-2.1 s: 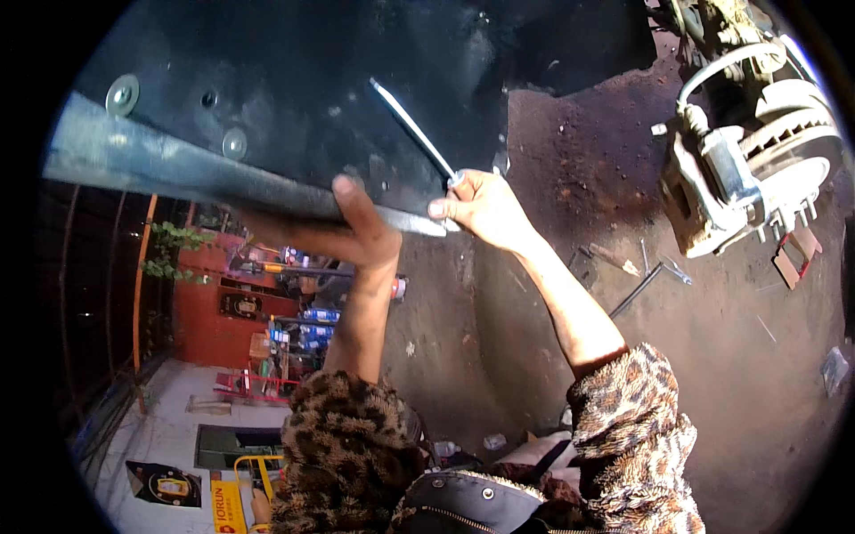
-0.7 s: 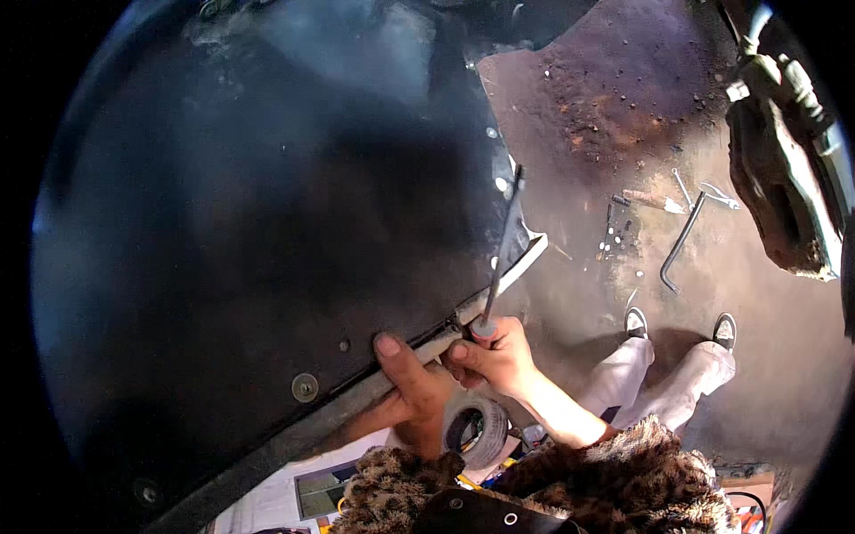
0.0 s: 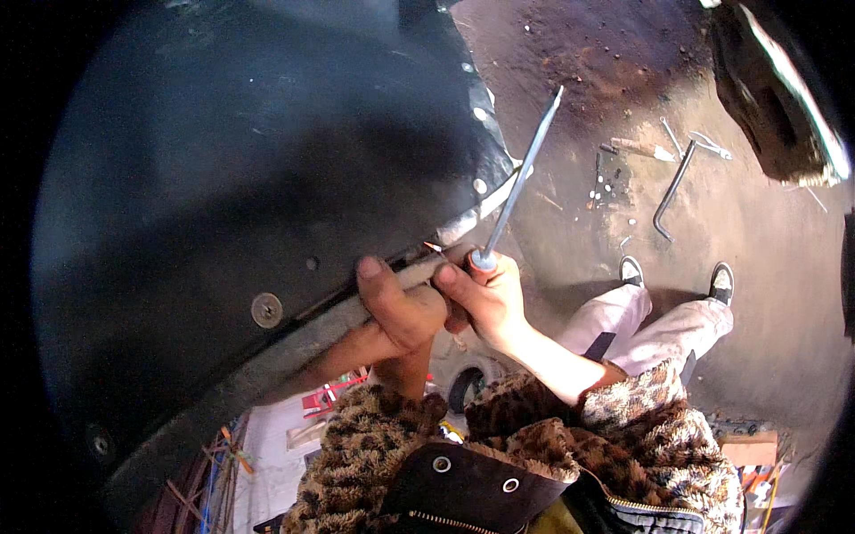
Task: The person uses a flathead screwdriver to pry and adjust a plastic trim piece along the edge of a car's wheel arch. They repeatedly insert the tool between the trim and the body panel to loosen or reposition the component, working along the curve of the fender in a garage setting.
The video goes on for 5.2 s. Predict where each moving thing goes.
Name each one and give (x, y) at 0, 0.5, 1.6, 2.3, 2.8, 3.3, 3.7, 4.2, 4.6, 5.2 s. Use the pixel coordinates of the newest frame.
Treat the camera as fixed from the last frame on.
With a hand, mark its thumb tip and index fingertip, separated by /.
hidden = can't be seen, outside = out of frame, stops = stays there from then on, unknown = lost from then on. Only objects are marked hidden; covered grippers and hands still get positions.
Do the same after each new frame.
flathead screwdriver with orange handle: (509, 204) (488, 216) (402, 246) (399, 287) (478, 153) (384, 152) (365, 184) (553, 137) (513, 304) (536, 310)
dark plastic wheel arch trim: (281, 363) (233, 371) (213, 412) (206, 429) (169, 251) (186, 311) (232, 372) (299, 121) hidden outside
left hand: (377, 264)/(332, 257) (390, 260)/(312, 266) (350, 287)/(217, 425) (308, 294)/(290, 332) (411, 283)/(400, 269) (406, 250)/(426, 243) (415, 269)/(424, 259) (457, 180)/(477, 179) (569, 131)/(593, 141) (549, 135)/(579, 96)
right hand: (438, 269)/(443, 284) (423, 278)/(438, 273) (420, 281)/(461, 247) (429, 279)/(457, 265) (448, 240)/(489, 218) (422, 240)/(467, 213) (423, 255)/(457, 227) (537, 174)/(544, 169) (531, 283)/(503, 264) (536, 289)/(528, 289)

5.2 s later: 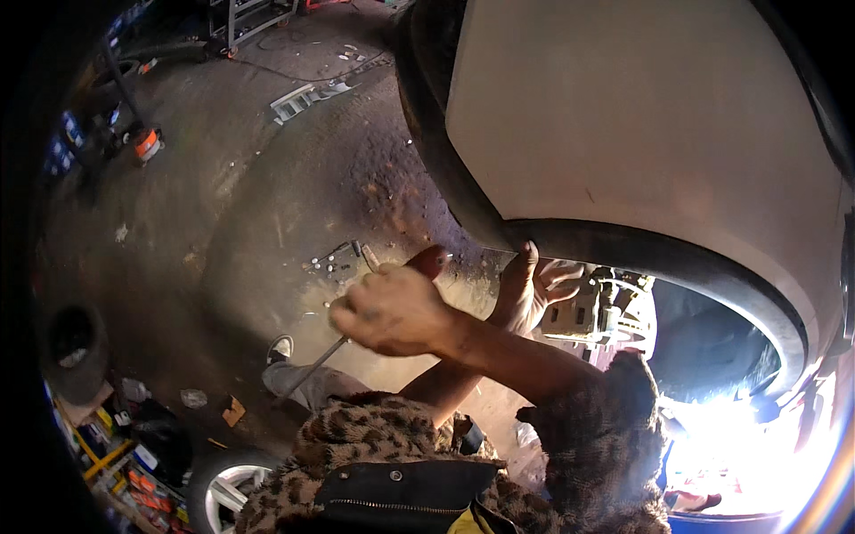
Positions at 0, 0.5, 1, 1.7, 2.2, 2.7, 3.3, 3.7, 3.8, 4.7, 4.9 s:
flathead screwdriver with orange handle: (345, 339) (372, 364) (460, 266) (319, 361) (363, 314) (533, 333) (436, 292) (438, 280) (455, 287) (472, 269) (472, 269)
dark plastic wheel arch trim: (655, 254) (649, 239) (675, 244) (687, 253) (672, 255) (697, 249) (667, 242) (687, 242) (687, 235) (676, 236) (659, 237)
left hand: (529, 243)/(552, 249) (523, 238)/(532, 227) (538, 239)/(539, 230) (517, 240)/(526, 241) (523, 243)/(526, 253) (519, 238)/(489, 217) (521, 231)/(509, 202) (534, 231)/(511, 197) (539, 232)/(518, 198) (540, 246)/(516, 225) (517, 251)/(505, 227)
right hand: (361, 317)/(357, 310) (385, 338)/(375, 335) (429, 284)/(416, 277) (333, 338)/(311, 322) (387, 292)/(375, 277) (524, 333)/(501, 334) (431, 316)/(434, 298) (426, 307)/(444, 283) (438, 313)/(462, 285) (454, 292)/(469, 277) (456, 290)/(469, 279)

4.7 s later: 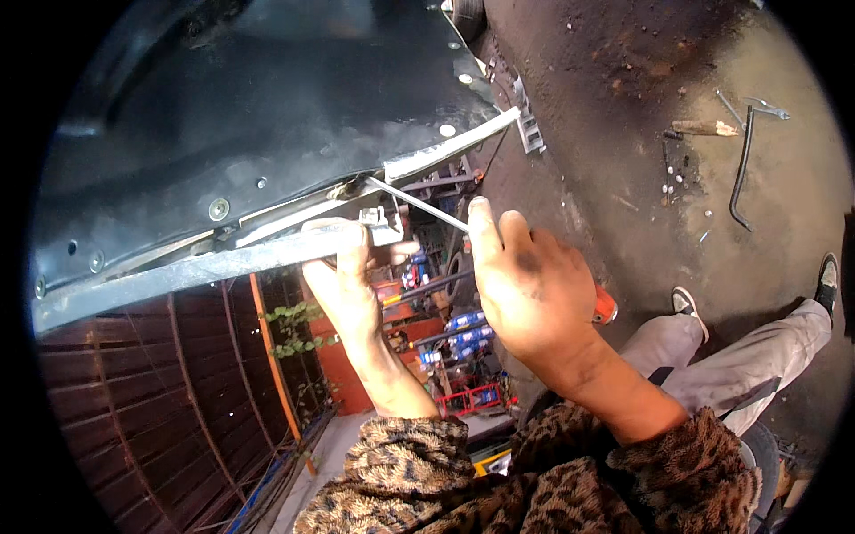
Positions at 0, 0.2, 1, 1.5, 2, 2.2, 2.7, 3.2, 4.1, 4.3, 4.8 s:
flathead screwdriver with orange handle: (461, 226) (478, 210) (476, 196) (485, 218) (480, 252) (487, 241) (457, 275) (407, 216) (296, 154) (410, 126) (409, 124)
dark plastic wheel arch trim: (187, 275) (198, 259) (187, 282) (187, 271) (63, 225) stops
left hand: (349, 216)/(360, 220) (381, 220)/(375, 219) (392, 246)/(353, 202) (402, 233)/(352, 188) (408, 268)/(455, 224) (411, 202)/(444, 174) (400, 193)/(408, 172) (390, 155)/(390, 149) (389, 101)/(377, 114) (359, 147)/(346, 160) (361, 149)/(350, 158)
right hand: (493, 254)/(494, 212) (505, 240)/(511, 201) (520, 230)/(502, 196) (494, 248)/(495, 201) (552, 313)/(512, 210) (564, 326)/(521, 195) (522, 397)/(412, 299) (429, 368)/(353, 238) unknown

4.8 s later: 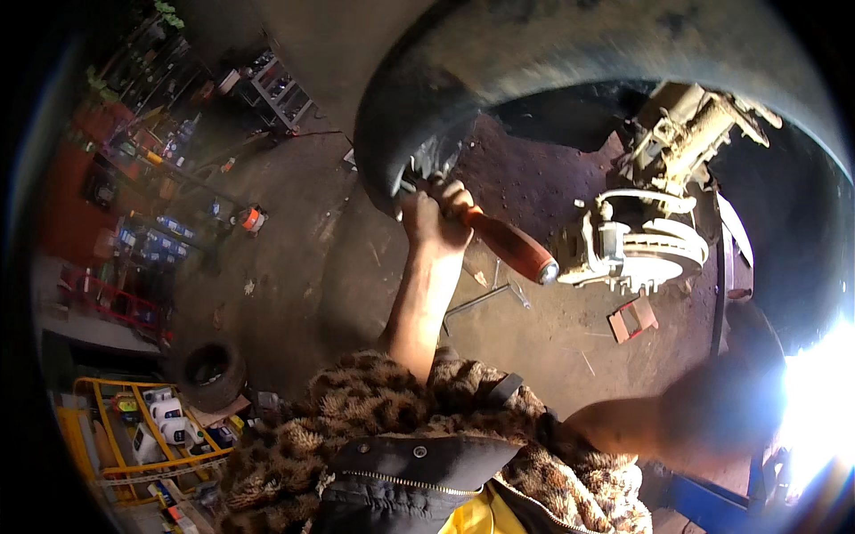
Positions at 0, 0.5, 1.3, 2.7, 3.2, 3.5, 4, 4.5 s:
flathead screwdriver with orange handle: (468, 215) (469, 220) (502, 190) (467, 222) (480, 223) (488, 217) (480, 231) (462, 262)
left hand: (433, 178)/(433, 180) (416, 174)/(424, 179) (406, 169)/(427, 191) (419, 182)/(431, 191) (427, 186)/(451, 194) (403, 182)/(430, 194) (412, 187)/(433, 194) (425, 206)/(447, 215)
right hand: (514, 222)/(520, 232) (491, 241)/(502, 223) (533, 202)/(532, 186) (614, 269)/(588, 265) (499, 257)/(511, 229) (510, 245)/(517, 210) (496, 262)/(509, 228) (472, 298)/(472, 277)

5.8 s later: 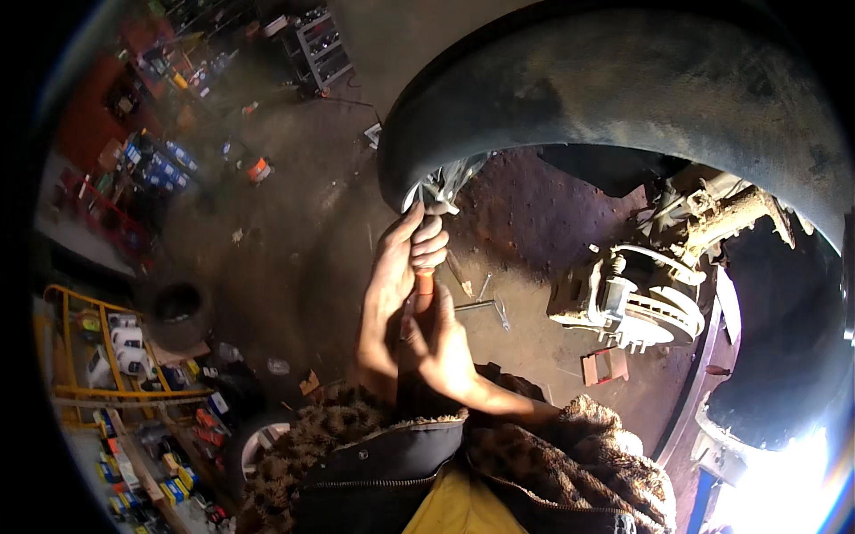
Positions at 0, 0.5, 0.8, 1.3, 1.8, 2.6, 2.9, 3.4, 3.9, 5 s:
flathead screwdriver with orange handle: (425, 274) (471, 271) (478, 273) (481, 270) (476, 255) (482, 277) (512, 283) (509, 276) (496, 174) (455, 142)
dark plastic wheel arch trim: (574, 87) (574, 87) (574, 87) (574, 87) (574, 87) (491, 88) (495, 87) (495, 87) outside outside
left hand: (418, 203)/(441, 216) (412, 163)/(434, 185) (414, 177)/(440, 189) (428, 174)/(442, 187) (425, 180)/(430, 175) (412, 213)/(421, 218) (424, 238)/(430, 246) (401, 194)/(391, 190) (411, 171)/(399, 148) (417, 167)/(396, 148)
right hand: (410, 320)/(436, 279) (480, 324)/(486, 293) (486, 330)/(495, 301) (488, 324)/(506, 283) (484, 298)/(500, 264) (504, 320)/(508, 287) (533, 324)/(529, 302) (466, 280)/(458, 293) (447, 182)/(447, 193) (433, 173)/(438, 192)

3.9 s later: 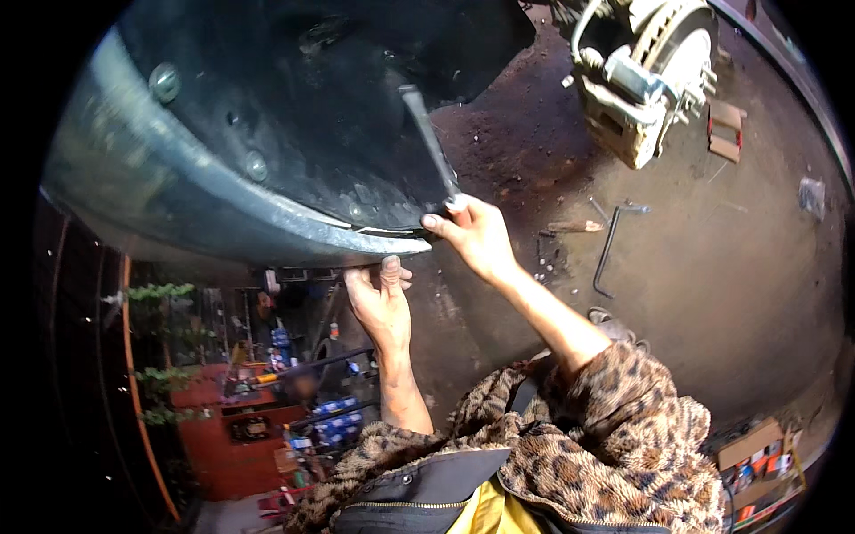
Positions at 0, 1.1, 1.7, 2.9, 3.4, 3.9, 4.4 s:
flathead screwdriver with orange handle: (441, 166) (392, 195) (398, 192) (452, 198) (491, 202) (495, 204) (487, 221)
dark plastic wheel arch trim: (200, 200) (194, 292) (173, 270) (325, 112) (524, 39) (547, 74) (552, 128)
left hand: (392, 254)/(375, 252) (389, 248)/(373, 255) (399, 250)/(375, 250) (425, 224)/(402, 254) (439, 236)/(419, 232) (459, 227)/(470, 228) (463, 238)/(478, 242)
right hand: (428, 219)/(443, 222) (411, 230)/(439, 230) (418, 227)/(445, 228) (443, 247)/(445, 238) (471, 222)/(474, 202) (474, 215)/(491, 221) (469, 231)/(479, 229)

